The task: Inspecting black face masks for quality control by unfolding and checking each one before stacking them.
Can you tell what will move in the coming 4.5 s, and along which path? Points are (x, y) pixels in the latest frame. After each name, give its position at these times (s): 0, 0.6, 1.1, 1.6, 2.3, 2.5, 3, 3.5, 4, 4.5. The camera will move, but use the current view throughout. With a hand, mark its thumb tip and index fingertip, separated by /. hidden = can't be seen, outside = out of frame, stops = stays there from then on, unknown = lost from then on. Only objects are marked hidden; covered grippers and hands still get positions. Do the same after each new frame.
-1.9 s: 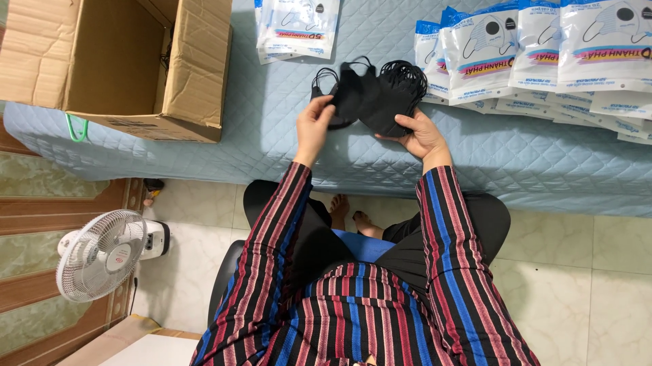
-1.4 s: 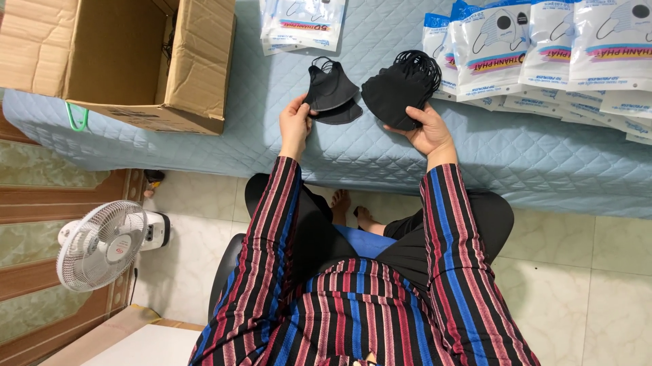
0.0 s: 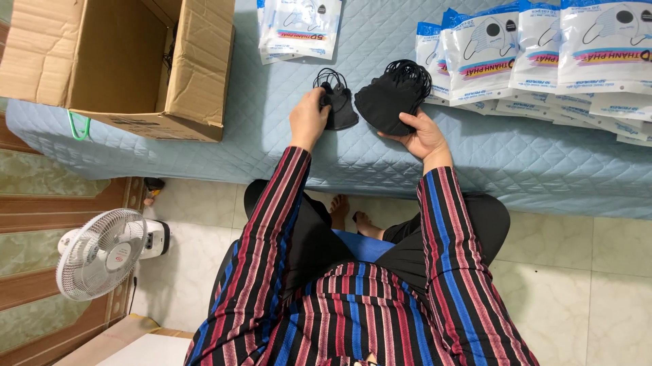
black face mask: (336, 105) (342, 104) (323, 104) stops
left hand: (329, 107)/(325, 92) (325, 99)/(332, 83) (352, 136)/(325, 88) (337, 130)/(305, 90) (335, 127)/(307, 94) (335, 127)/(308, 95) (335, 125)/(307, 94) (347, 115)/(337, 95) (371, 115)/(360, 90) (353, 109)/(350, 104)

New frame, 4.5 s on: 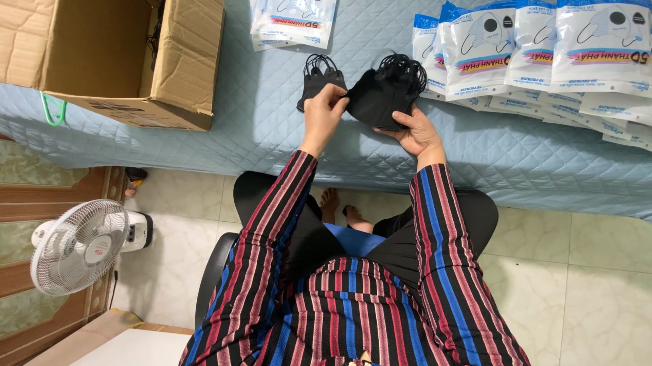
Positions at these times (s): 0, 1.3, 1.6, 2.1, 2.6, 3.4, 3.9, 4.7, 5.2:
black face mask: (373, 97) (319, 91) (320, 91) (315, 91) (315, 91) (315, 91) (315, 91) (315, 91) hidden
black face mask: hidden hidden hidden hidden hidden hidden hidden (369, 98) (313, 85)
left hand: (348, 100)/(345, 96) (303, 102)/(301, 92) (303, 99)/(303, 92) (302, 98)/(304, 94) (302, 100)/(300, 95) (303, 102)/(301, 101) (357, 103)/(343, 81) (348, 106)/(341, 105) (296, 98)/(290, 91)

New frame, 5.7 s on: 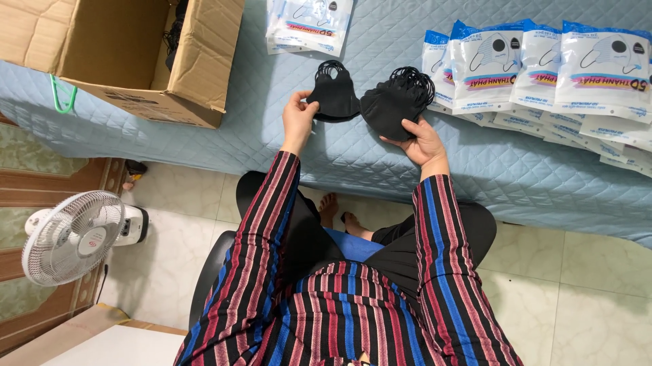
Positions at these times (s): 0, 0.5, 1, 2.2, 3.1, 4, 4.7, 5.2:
left hand: (316, 105)/(313, 94) (335, 112)/(311, 82) (341, 123)/(317, 85) stops

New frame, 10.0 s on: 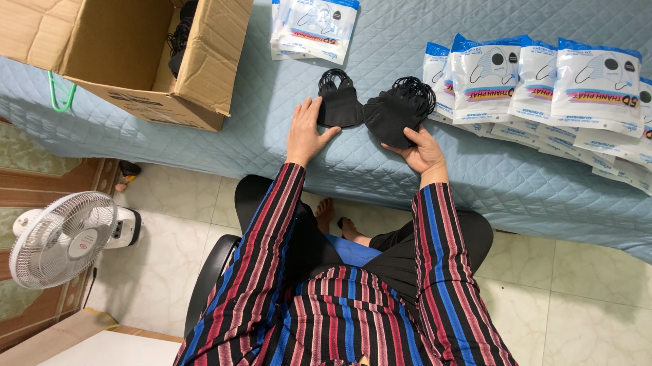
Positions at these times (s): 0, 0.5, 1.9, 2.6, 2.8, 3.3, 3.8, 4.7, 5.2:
black face mask: hidden hidden (384, 112) (337, 96) (336, 99) (338, 105) (336, 105) hidden hidden
black face mask: hidden hidden hidden hidden hidden hidden hidden (369, 101) (337, 99)
left hand: (341, 128)/(321, 97) (342, 128)/(321, 97) (369, 121)/(365, 114) (316, 100)/(313, 97) (317, 102)/(314, 97) (317, 108)/(313, 95) (315, 102)/(312, 96) (345, 100)/(344, 94) (313, 104)/(310, 102)

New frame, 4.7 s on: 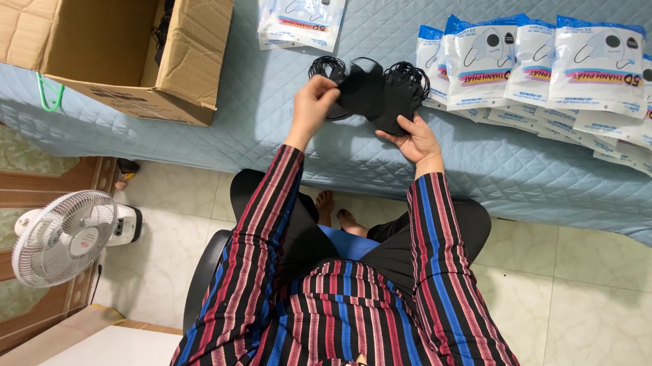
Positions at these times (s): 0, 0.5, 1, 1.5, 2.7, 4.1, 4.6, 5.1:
black face mask: (360, 91) (328, 90) (328, 94) (324, 90) (324, 90) (324, 90) (324, 90) hidden
black face mask: hidden hidden hidden hidden hidden hidden (374, 106) (330, 69)
left hand: (337, 91)/(335, 85) (305, 96)/(302, 94) (305, 101)/(302, 95) (318, 110)/(296, 77) (329, 120)/(301, 77) (366, 114)/(353, 86) (352, 105)/(350, 99) (308, 78)/(306, 71)

